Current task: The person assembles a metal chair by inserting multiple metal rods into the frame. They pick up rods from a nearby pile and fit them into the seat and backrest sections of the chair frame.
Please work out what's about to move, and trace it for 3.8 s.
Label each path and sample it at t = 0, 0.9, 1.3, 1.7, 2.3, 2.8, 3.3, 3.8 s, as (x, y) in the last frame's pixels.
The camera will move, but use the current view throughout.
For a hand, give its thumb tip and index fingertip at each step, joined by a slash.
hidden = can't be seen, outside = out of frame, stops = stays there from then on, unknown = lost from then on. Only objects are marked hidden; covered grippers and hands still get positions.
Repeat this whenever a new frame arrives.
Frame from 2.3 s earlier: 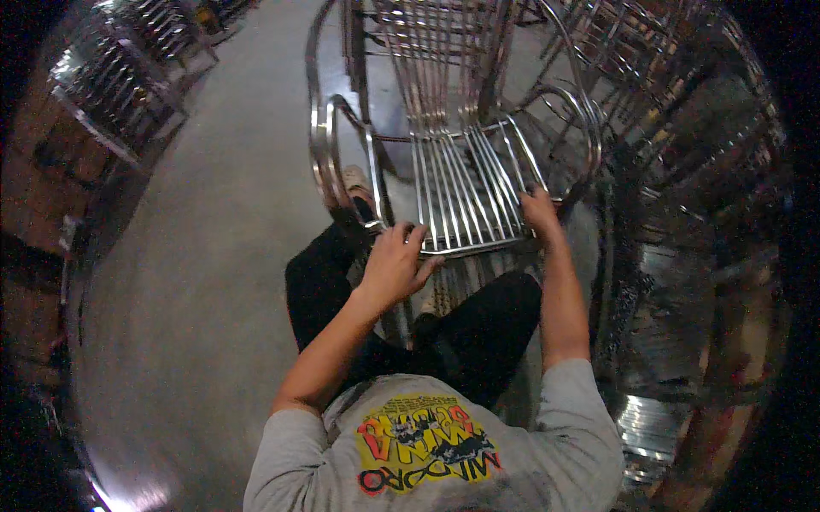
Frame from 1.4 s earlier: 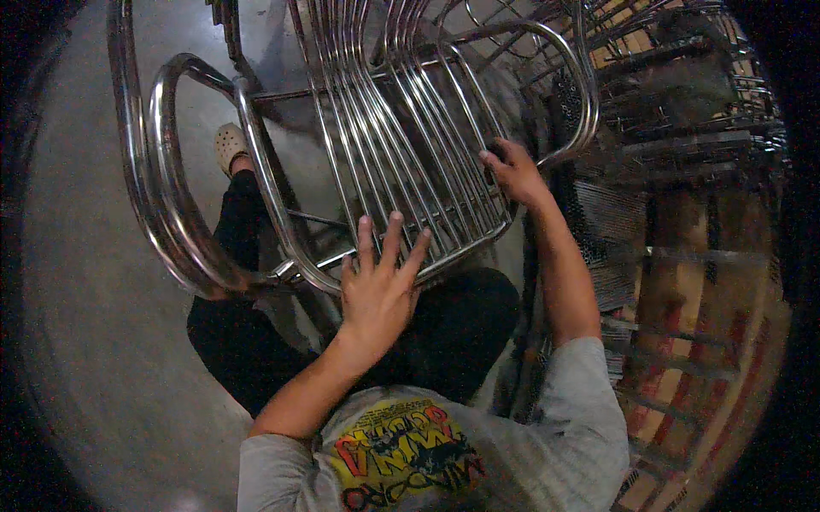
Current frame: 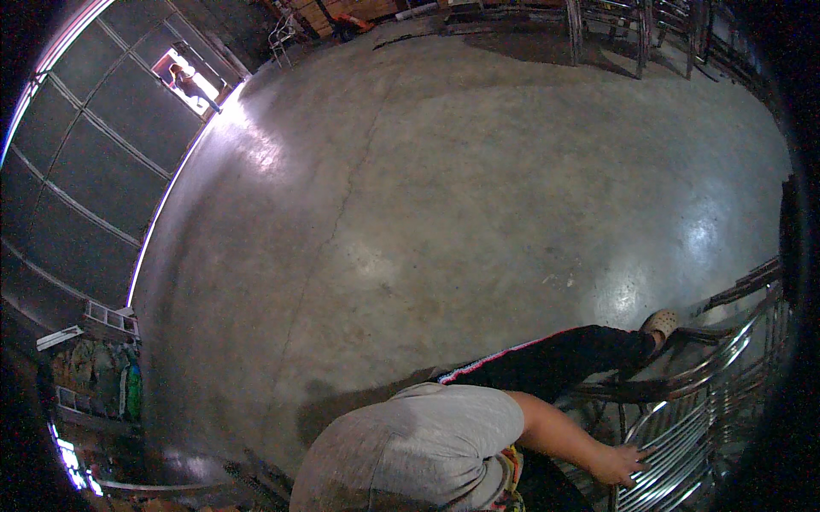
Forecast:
chrome chair with slatted seat and back: (717, 416) (692, 429) (688, 431) (692, 423) (691, 421) (691, 422) (688, 420) (722, 410)
left hand: (618, 483)/(627, 485) (598, 465)/(621, 486) (589, 472)/(612, 484) (589, 472)/(616, 486) (589, 472)/(615, 486) (592, 469)/(618, 484) (593, 451)/(617, 472) (627, 415)/(643, 435)
right hand: (660, 494)/(668, 497) (645, 510)/(647, 511) outside (653, 504)/outside (653, 499)/(652, 507) (651, 503)/(654, 509) outside (267, 510)/(263, 503)

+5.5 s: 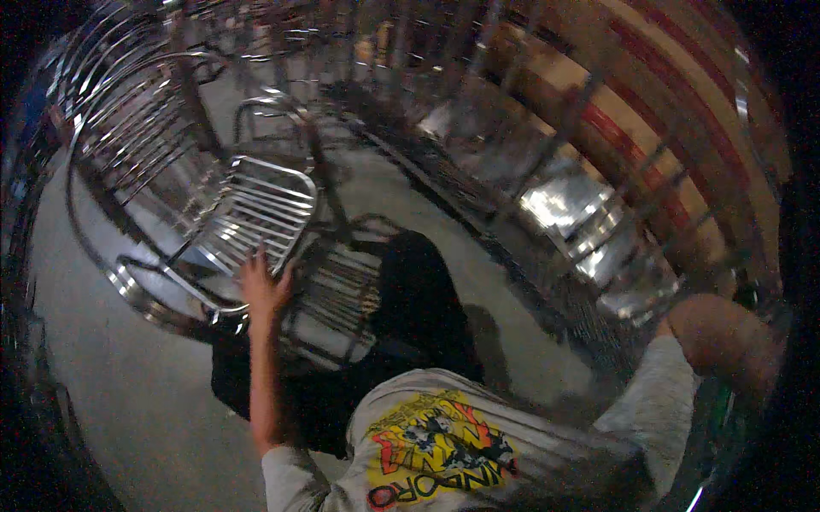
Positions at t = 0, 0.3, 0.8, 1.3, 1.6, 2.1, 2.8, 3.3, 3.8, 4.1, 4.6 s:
chrome chair with slatted seat and back: (205, 205) (202, 211) (202, 211) (202, 211) (202, 211) (202, 211) (210, 230) (215, 228) (212, 232) (216, 233) (222, 236)
long bent metal rod: hidden (291, 226) (226, 270) (214, 266) (209, 261) (189, 278) (190, 265) (193, 264) (193, 267) (193, 268) (187, 278)
left hand: (288, 265)/(260, 237) (220, 209)/(221, 195) (177, 235)/(179, 237) (175, 247)/(158, 251) (176, 247)/(159, 251) (203, 286)/(192, 282) (213, 316)/(223, 312) (237, 312)/(242, 319) (236, 311)/(243, 317) (234, 312)/(243, 319) (127, 346)/(145, 337)

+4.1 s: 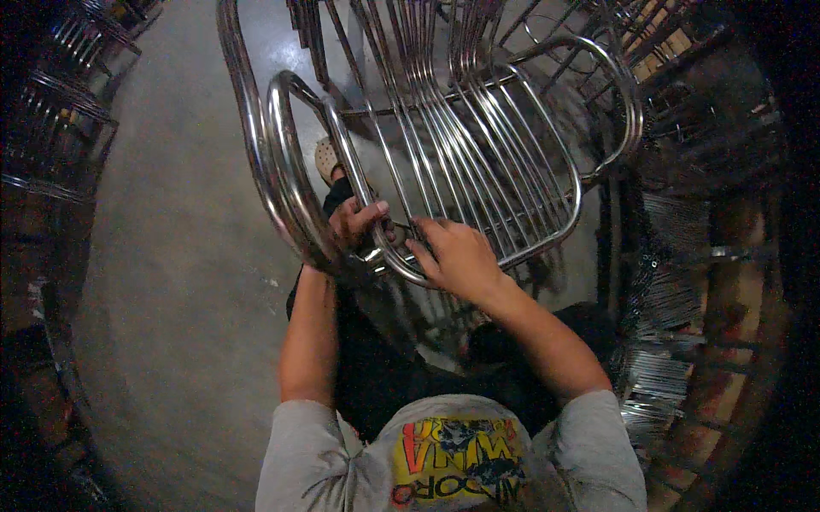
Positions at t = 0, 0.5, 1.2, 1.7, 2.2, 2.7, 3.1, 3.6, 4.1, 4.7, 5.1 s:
chrome chair with slatted seat and back: (436, 105) (451, 121) (443, 84) (389, 43) hidden hidden outside outside outside outside outside
long bent metal rod: (373, 115) (252, 10) stops
left hand: (382, 199)/(381, 209) (212, 161)/(249, 155) (226, 223)/(247, 217) (127, 280)/(162, 311) unknown
right hand: (415, 248)/(426, 228) (519, 237)/(515, 219) (651, 121)/(635, 129) (665, 132)/(658, 155) outside outside outside outside outside outside outside

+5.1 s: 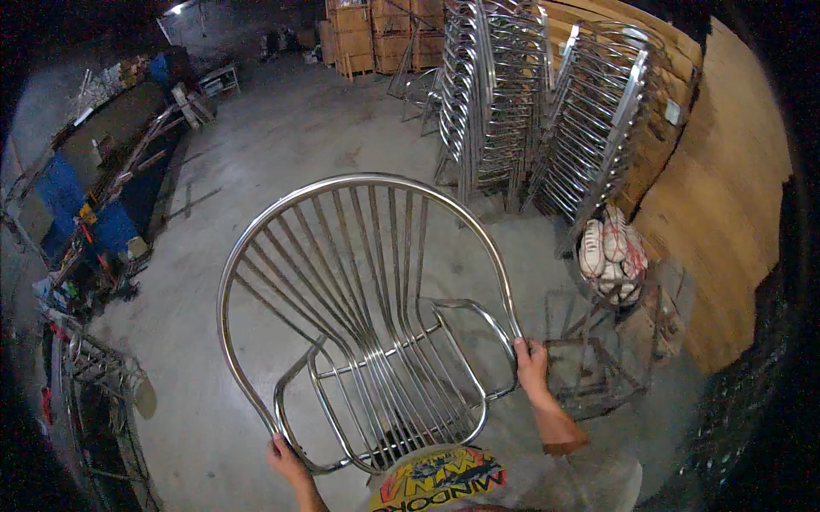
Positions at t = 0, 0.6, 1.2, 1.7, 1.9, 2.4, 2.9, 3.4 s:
chrome chair with slatted seat and back: (378, 348) (396, 223) (362, 104) (366, 73) (372, 55) (408, 35) (409, 43) (417, 68)
left hand: (274, 434)/(286, 443) (292, 341)/(304, 353) (289, 155)/(293, 164) (308, 101)/(310, 107) (320, 74)/(321, 80) (375, 27)/(374, 31) (382, 34)/(381, 39) (390, 69)/(387, 72)
right hand: (518, 339)/(521, 345) (504, 237)/(508, 249) (433, 126)/(437, 135) (421, 95)/(426, 104) (420, 75)/(425, 82) (440, 46)/(440, 50) (431, 49)/(432, 53) (434, 83)/(434, 88)

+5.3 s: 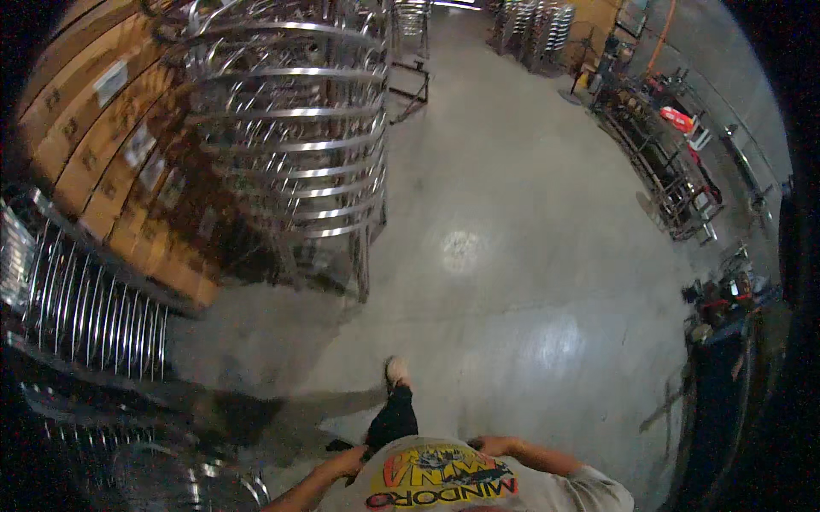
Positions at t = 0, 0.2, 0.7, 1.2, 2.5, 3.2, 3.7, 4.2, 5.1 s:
left hand: (374, 471)/(371, 455) (390, 415)/(391, 407) (421, 261)/(425, 264) (463, 160)/(466, 163) (436, 58)/(433, 61) (450, 59)/(449, 62) (448, 15)/(448, 17) (432, 4)/(433, 7) (433, 11)/(437, 7)
right hand: (467, 465)/(458, 457) (480, 416)/(473, 413) (500, 280)/(493, 278) (525, 201)/(520, 207) (504, 89)/(505, 91) (475, 32)/(476, 36) (484, 45)/(486, 46) (457, 19)/(457, 21) (402, 9)/(398, 12)

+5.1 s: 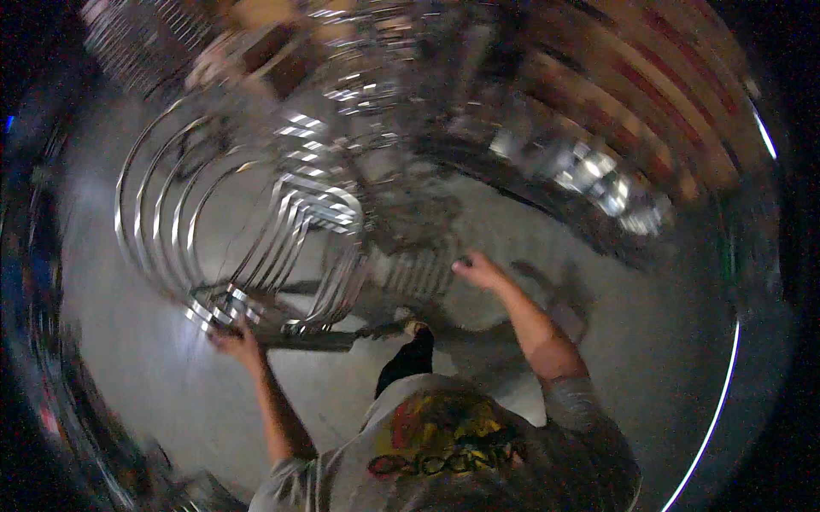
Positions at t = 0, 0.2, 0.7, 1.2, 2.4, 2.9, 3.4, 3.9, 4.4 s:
bare chrome chair frame: (263, 230) (265, 240) (253, 232) (492, 237) (442, 293) (436, 296) (470, 310) (476, 324) (476, 327)
short straight metal rod: hidden (475, 321) (475, 321) (475, 321) (475, 321) (475, 321) (475, 321) (476, 326) (503, 328)
left hand: (241, 316)/(211, 321) (241, 332)/(215, 344) (169, 405)/(149, 428) outside (462, 374)/(446, 389) (446, 373)/(434, 389) (477, 382)/(466, 397) (495, 403)/(487, 421) (490, 396)/(480, 415)
right hand: (451, 270)/(460, 259) (379, 175)/(395, 152) (318, 62)/(316, 59) (595, 53)/(578, 50) (509, 226)/(505, 222) (494, 236)/(495, 212) (537, 273)/(538, 258) (489, 324)/(480, 315) (506, 322)/(503, 318)

